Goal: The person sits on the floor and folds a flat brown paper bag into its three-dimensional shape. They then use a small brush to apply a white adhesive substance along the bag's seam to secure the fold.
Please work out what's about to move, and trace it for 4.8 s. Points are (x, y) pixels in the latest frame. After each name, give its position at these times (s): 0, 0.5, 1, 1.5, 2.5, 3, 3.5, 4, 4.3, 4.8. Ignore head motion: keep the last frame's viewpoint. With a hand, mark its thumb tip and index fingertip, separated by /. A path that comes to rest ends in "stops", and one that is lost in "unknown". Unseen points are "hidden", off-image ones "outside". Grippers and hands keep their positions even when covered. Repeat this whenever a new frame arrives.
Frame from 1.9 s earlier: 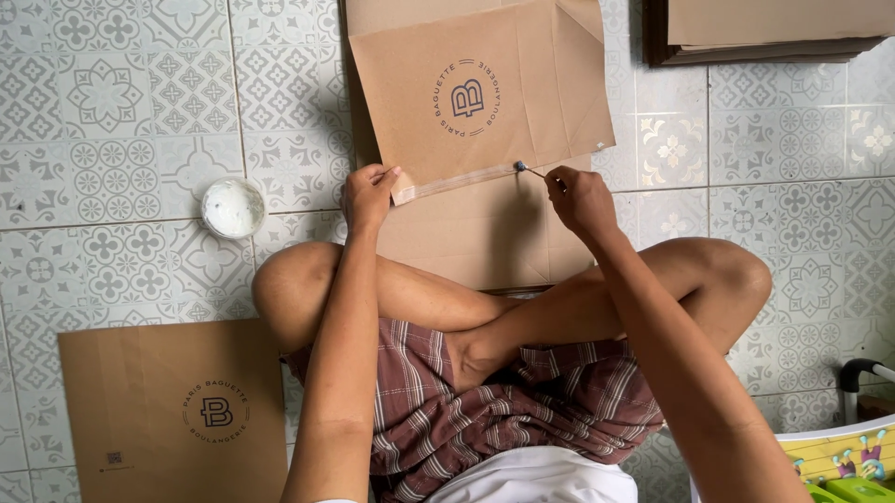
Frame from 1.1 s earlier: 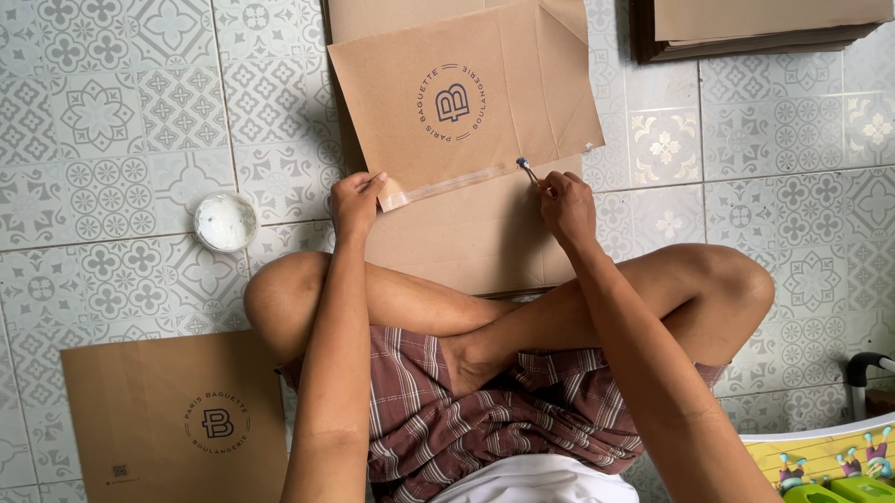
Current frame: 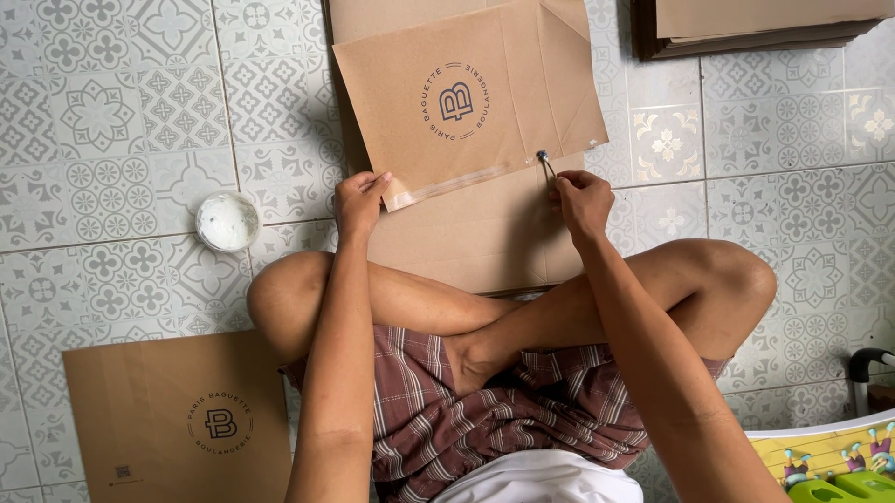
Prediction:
small blue-tipped glue brush: (550, 169) (542, 172) (542, 169) (540, 169) (548, 166) (552, 165) (554, 166) (519, 180) (542, 170) (534, 167)
right hand: (558, 183)/(558, 177) (553, 185)/(551, 178) (552, 183)/(549, 176) (551, 188)/(546, 183) (558, 180)/(554, 181) (564, 182)/(556, 175) (556, 183)/(555, 177) (528, 193)/(525, 196) (551, 181)/(546, 180) (545, 182)/(540, 182)

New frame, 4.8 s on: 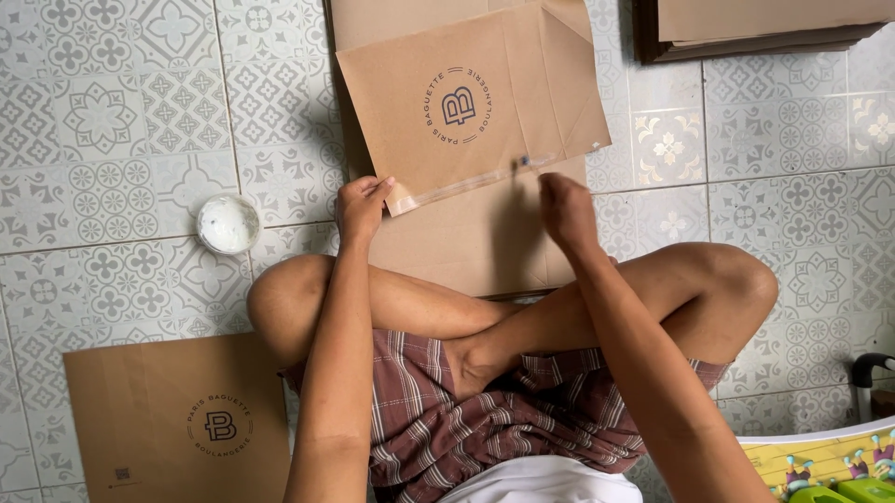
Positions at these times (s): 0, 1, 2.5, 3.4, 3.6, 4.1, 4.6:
small blue-tipped glue brush: (534, 170) (539, 173) (574, 174) (558, 177) (581, 172) (546, 179) (580, 172)
left hand: (392, 180)/(386, 184) (390, 178)/(382, 182) (361, 161)/(348, 162) (366, 165)/(355, 166) stops
right hand: (545, 186)/(540, 186) (547, 184)/(543, 190) (579, 186)/(572, 188) (561, 185)/(558, 189) (584, 181)/(576, 185) (551, 184)/(545, 191) (582, 183)/(569, 190)

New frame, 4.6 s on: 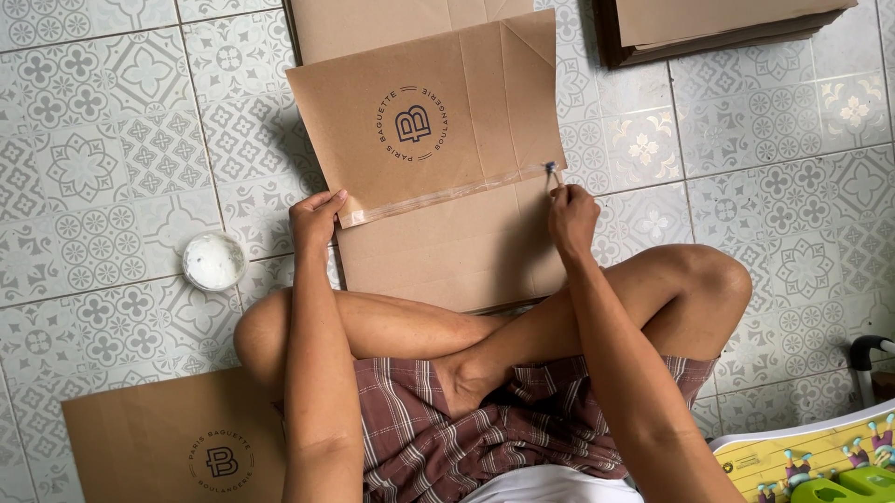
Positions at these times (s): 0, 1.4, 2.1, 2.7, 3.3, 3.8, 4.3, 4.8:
brown paper bag with logo: (435, 119) (432, 119) (435, 118) (435, 115) (434, 116) (434, 116) (434, 106) (412, 101)
small blue-tipped glue brush: (557, 179) (550, 181) (562, 173) (582, 160) (525, 184) (523, 183) (398, 167) (173, 263)
left hand: (350, 190)/(340, 192) (348, 188)/(337, 191) (353, 189)/(338, 192) (355, 188)/(337, 190) (354, 189)/(338, 191) (354, 189)/(338, 190) (344, 178)/(342, 176) (344, 167)/(348, 169)
right hand: (559, 189)/(548, 197) (556, 189)/(552, 193) (567, 179)/(564, 183) (587, 169)/(582, 171) (529, 199)/(529, 205) (532, 192)/(528, 195) (417, 171)/(411, 165) (182, 261)/(179, 256)

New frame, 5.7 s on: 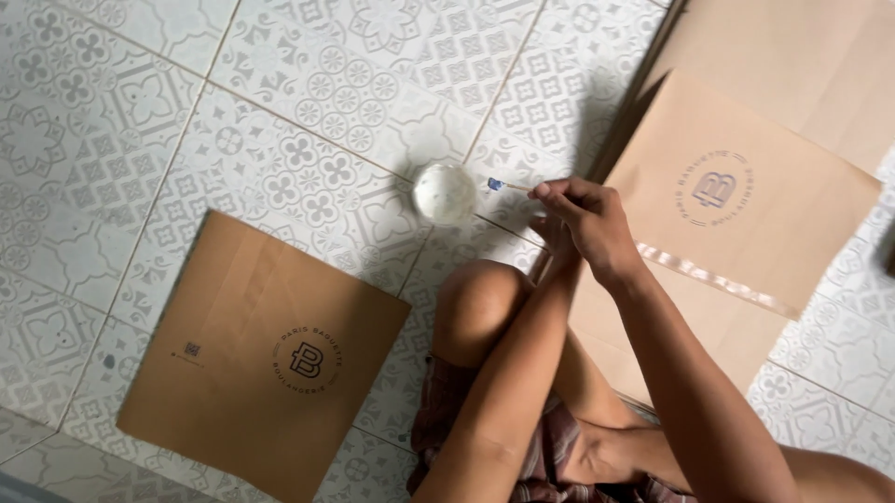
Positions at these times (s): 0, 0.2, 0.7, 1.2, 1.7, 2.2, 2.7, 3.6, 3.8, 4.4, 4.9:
brown paper bag with logo: (736, 196) (712, 187) (707, 190) (718, 190) (726, 189) (727, 205) (713, 190) (686, 179) stops
small blue-tipped glue brush: (515, 187) (559, 210) (448, 189) (444, 181) (478, 184) (800, 333) (784, 321) (783, 312) (742, 298) (788, 309) (787, 303)
left hand: (589, 188)/(577, 186) (587, 191)/(578, 191) (600, 187)/(593, 189) (606, 195)/(601, 196) (580, 198)/(578, 197) (590, 202)/(587, 201) (586, 180)/(579, 178) (567, 183)/(560, 182) (569, 185)/(560, 184) stops
right hand: (527, 188)/(524, 193) (578, 210)/(571, 220) (467, 189)/(464, 188) (458, 177)/(459, 182) (496, 184)/(487, 193) (825, 354)/(806, 358) (797, 333)/(790, 338) (792, 323)/(781, 328) (748, 307)/(742, 311) (795, 323)/(786, 327) (795, 316)/(788, 320)

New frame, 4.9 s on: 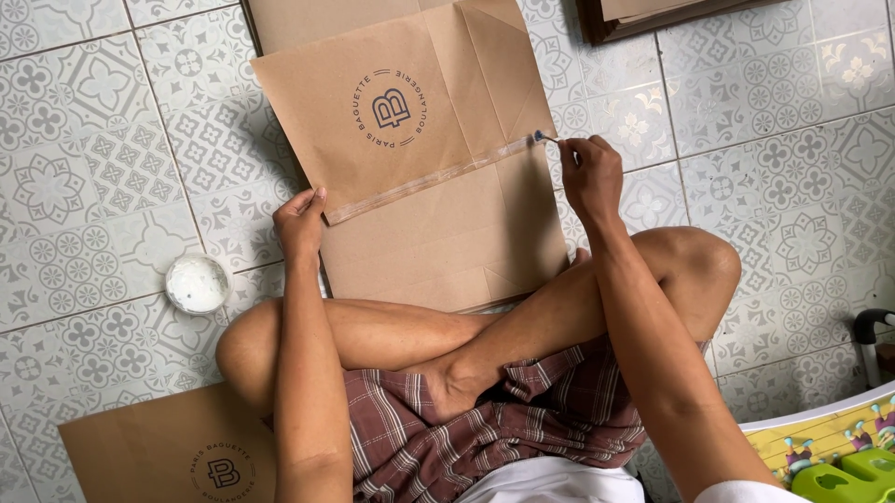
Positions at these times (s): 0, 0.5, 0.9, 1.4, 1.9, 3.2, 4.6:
small blue-tipped glue brush: (551, 138) (569, 138) (562, 135) (558, 137) (574, 125) (565, 130) (533, 145)
right hand: (563, 145)/(563, 151) (582, 141)/(583, 148) (574, 139)/(575, 145) (567, 142)/(570, 148) (586, 131)/(585, 137) (575, 135)/(578, 140) (542, 153)/(542, 155)

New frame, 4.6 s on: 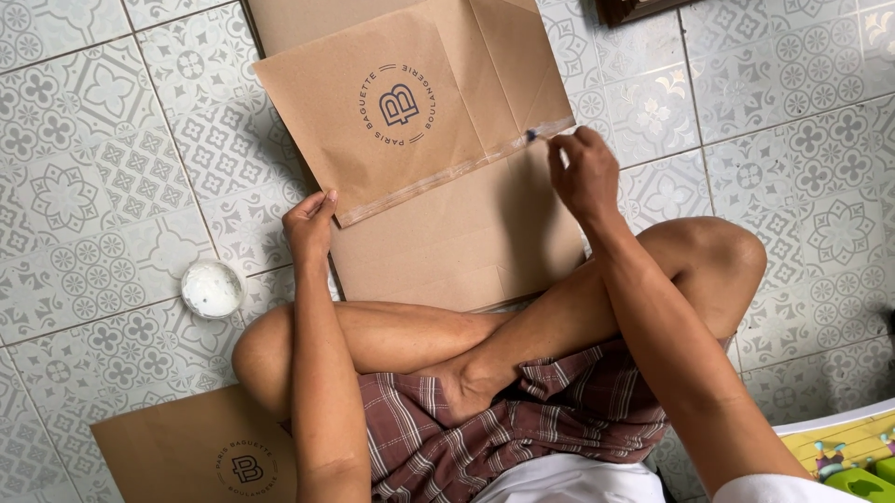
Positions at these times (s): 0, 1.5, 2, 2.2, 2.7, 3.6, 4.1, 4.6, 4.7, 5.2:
small blue-tipped glue brush: (544, 138) (555, 137) (588, 119) (569, 129) (585, 116) (579, 124) (582, 127) (589, 122) (572, 129) (603, 117)
right hand: (554, 147)/(554, 149) (564, 142)/(564, 145) (601, 122)/(599, 129) (580, 132)/(581, 137) (597, 122)/(596, 127) (590, 130)/(589, 134) (595, 133)/(595, 138) (603, 130)/(601, 136) (587, 136)/(587, 141) (616, 127)/(615, 131)

